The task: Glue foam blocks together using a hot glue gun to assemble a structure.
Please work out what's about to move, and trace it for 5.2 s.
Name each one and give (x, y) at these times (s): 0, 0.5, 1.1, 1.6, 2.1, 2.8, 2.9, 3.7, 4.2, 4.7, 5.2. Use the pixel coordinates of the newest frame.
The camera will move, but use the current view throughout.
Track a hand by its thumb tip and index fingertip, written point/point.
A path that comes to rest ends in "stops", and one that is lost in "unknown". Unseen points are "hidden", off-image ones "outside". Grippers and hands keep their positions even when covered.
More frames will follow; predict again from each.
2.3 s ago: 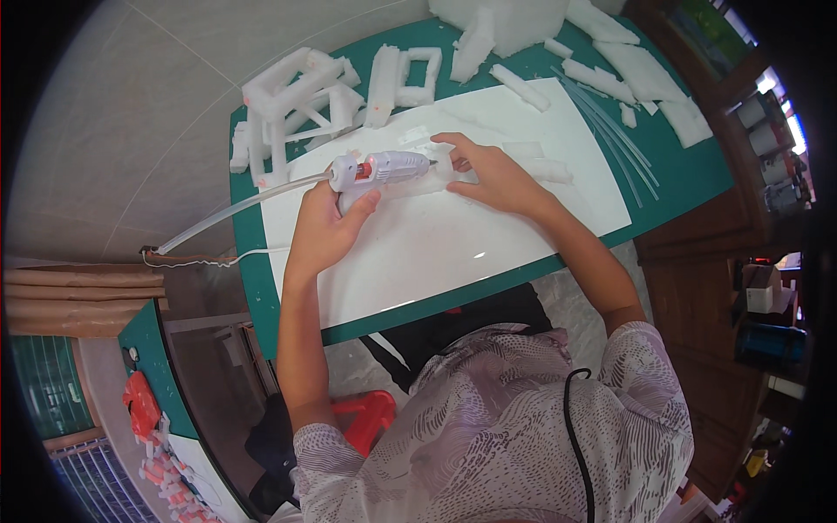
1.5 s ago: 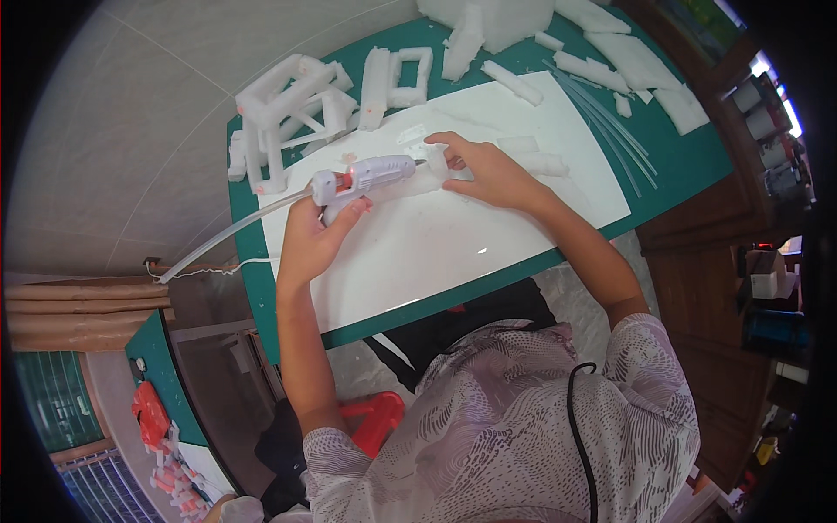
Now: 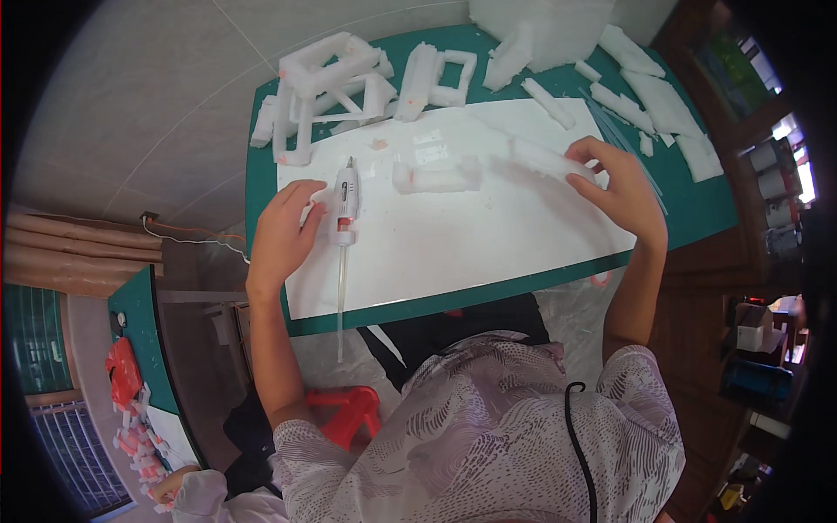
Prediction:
white foam strip: (549, 161) (460, 157) (605, 109) (566, 136) (427, 150) (430, 155) (430, 155) (433, 159) stops
left hand: (322, 212)/(322, 186) (404, 198)/(410, 144) (402, 193)/(406, 147) (401, 196)/(401, 146) (401, 189)/(390, 136) (398, 190)/(409, 147) stops
right hand: (574, 178)/(575, 160) (488, 171)/(485, 152) (617, 127)/(615, 115) (555, 142)/(553, 123) (454, 155)/(447, 143) (467, 169)/(447, 131) (466, 167)/(448, 133) (468, 167)/(456, 144) (467, 168)/(459, 147) (470, 166)/(467, 151) (472, 166)/(469, 153)

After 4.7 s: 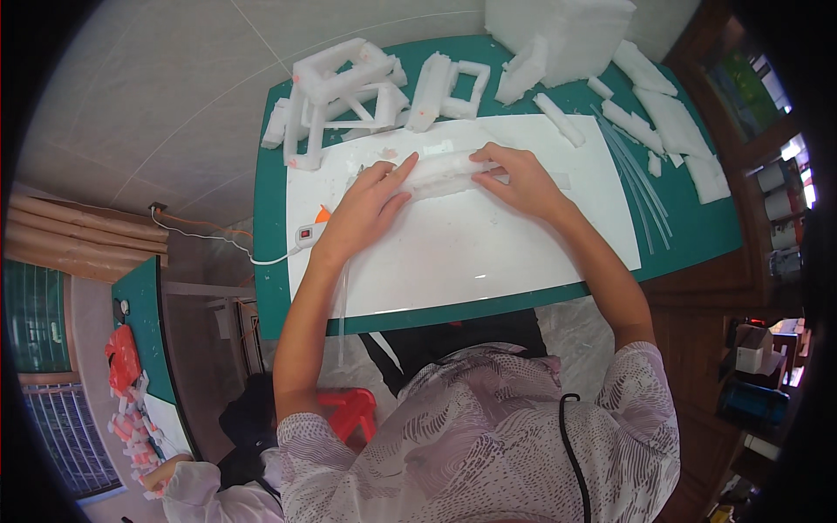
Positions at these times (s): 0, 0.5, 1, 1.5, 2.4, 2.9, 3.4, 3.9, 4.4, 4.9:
left hand: (406, 198)/(416, 157) (406, 200)/(416, 160) (406, 199)/(416, 160) (402, 198)/(415, 159) (402, 216)/(417, 176) (403, 216)/(419, 177) (404, 213)/(417, 172) (400, 202)/(396, 186) stops
right hand: (477, 179)/(475, 164) (479, 180)/(477, 167) (479, 179)/(477, 167) (477, 180)/(475, 166) (481, 197)/(477, 180) stops

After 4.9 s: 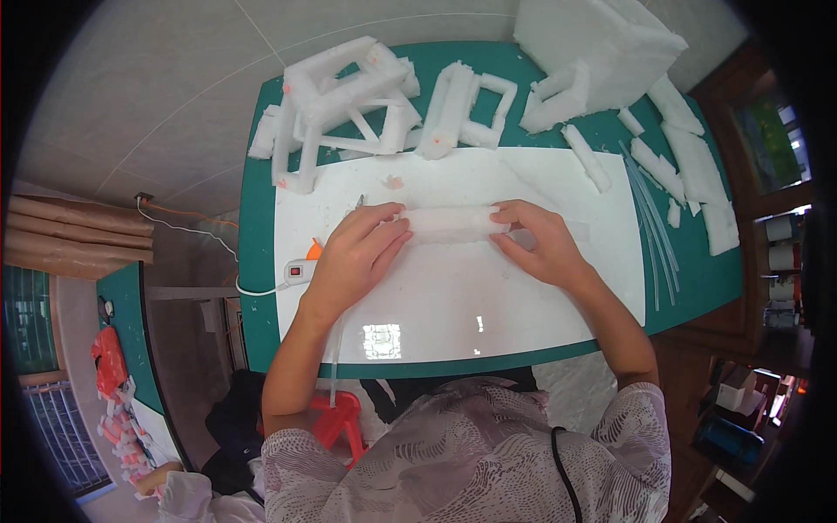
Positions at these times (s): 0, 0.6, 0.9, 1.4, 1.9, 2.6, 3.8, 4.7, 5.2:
small white foam frame assembly: (450, 234) (449, 232) (455, 222) (451, 222) (452, 221) (450, 220) (460, 234) (464, 237) (484, 184)
white foam strip: (451, 218) (451, 214) (457, 199) (451, 197) (452, 197) hidden hidden hidden hidden
left hand: (401, 238)/(400, 228) (405, 244)/(399, 219) (418, 264)/(411, 193) (413, 260)/(401, 186) (414, 260)/(402, 186) (408, 252)/(398, 182) (426, 270)/(419, 204) (433, 276)/(423, 211) (417, 251)/(398, 199)
right hand: (496, 240)/(495, 222) (496, 231)/(491, 211) (497, 221)/(494, 193) (485, 260)/(489, 171) (487, 259)/(492, 169) (503, 236)/(493, 184) (499, 270)/(492, 199) (504, 267)/(497, 205) (516, 233)/(524, 163)

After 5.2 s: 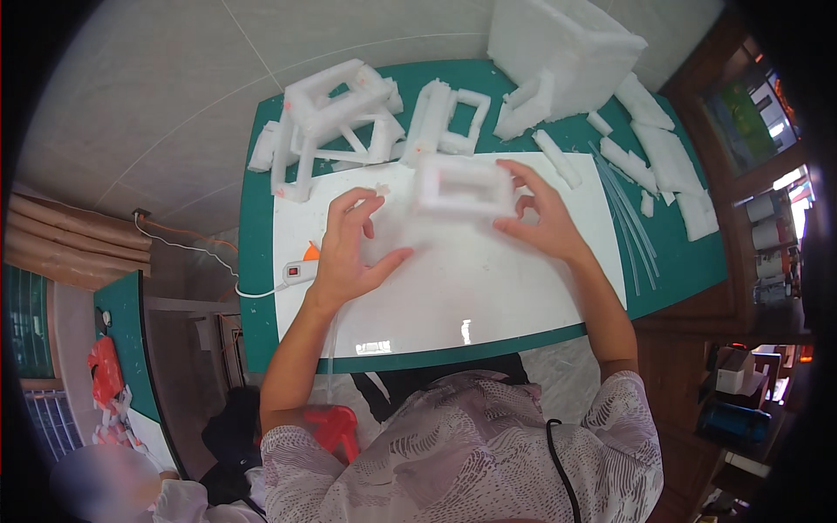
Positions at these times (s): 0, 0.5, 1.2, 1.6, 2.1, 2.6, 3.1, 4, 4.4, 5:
small white foam frame assembly: (463, 188) (485, 95) (477, 133) (477, 133) (468, 128) (477, 76) (475, 92) stops
large rectangular white foam frame: (336, 94) (336, 94) (336, 94) (336, 94) (336, 94) (336, 94) (336, 94) (339, 65) (328, 85) (325, 56)
left hand: (403, 247)/(385, 199) (392, 234)/(391, 229) (393, 229)/(394, 222) (386, 226)/(387, 220) (389, 228)/(390, 224) (389, 227)/(389, 223) (362, 209)/(360, 195) (317, 96)/(308, 62) (302, 113)/(275, 85) (306, 101)/(280, 60)
right hand: (493, 229)/(497, 165) (504, 133)/(532, 84) (617, 146)/(619, 129) (519, 201)/(518, 173) (475, 171)/(478, 145) (485, 131)/(493, 87) (538, 172)/(537, 155) (528, 182)/(523, 169) (521, 187)/(516, 175) (516, 194)/(511, 182)

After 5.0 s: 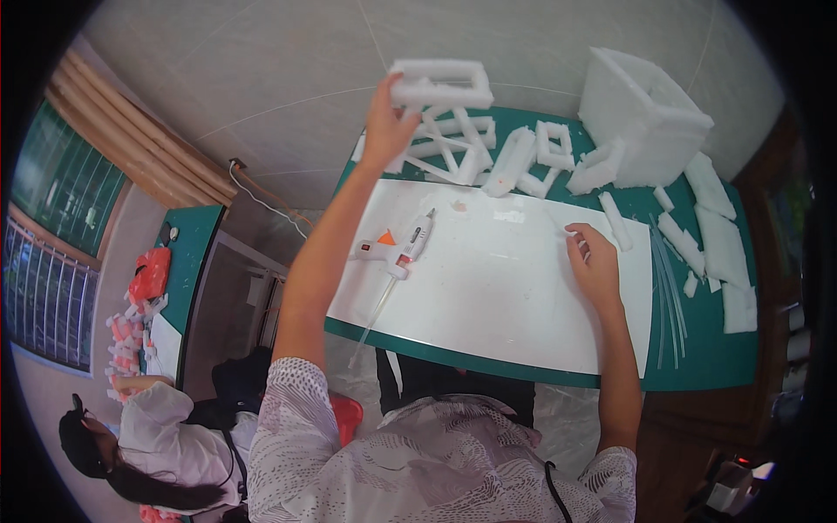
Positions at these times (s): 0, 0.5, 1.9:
large rectangular white foam frame: (441, 84) (515, 120) (505, 135)
narrow white foam frame: (400, 162) (400, 162) (435, 110)
left hand: (418, 116)/(404, 76) (482, 129)/(498, 83) (429, 143)/(444, 130)
right hand: (572, 242)/(570, 230) (572, 240)/(570, 230) (558, 254)/(556, 245)

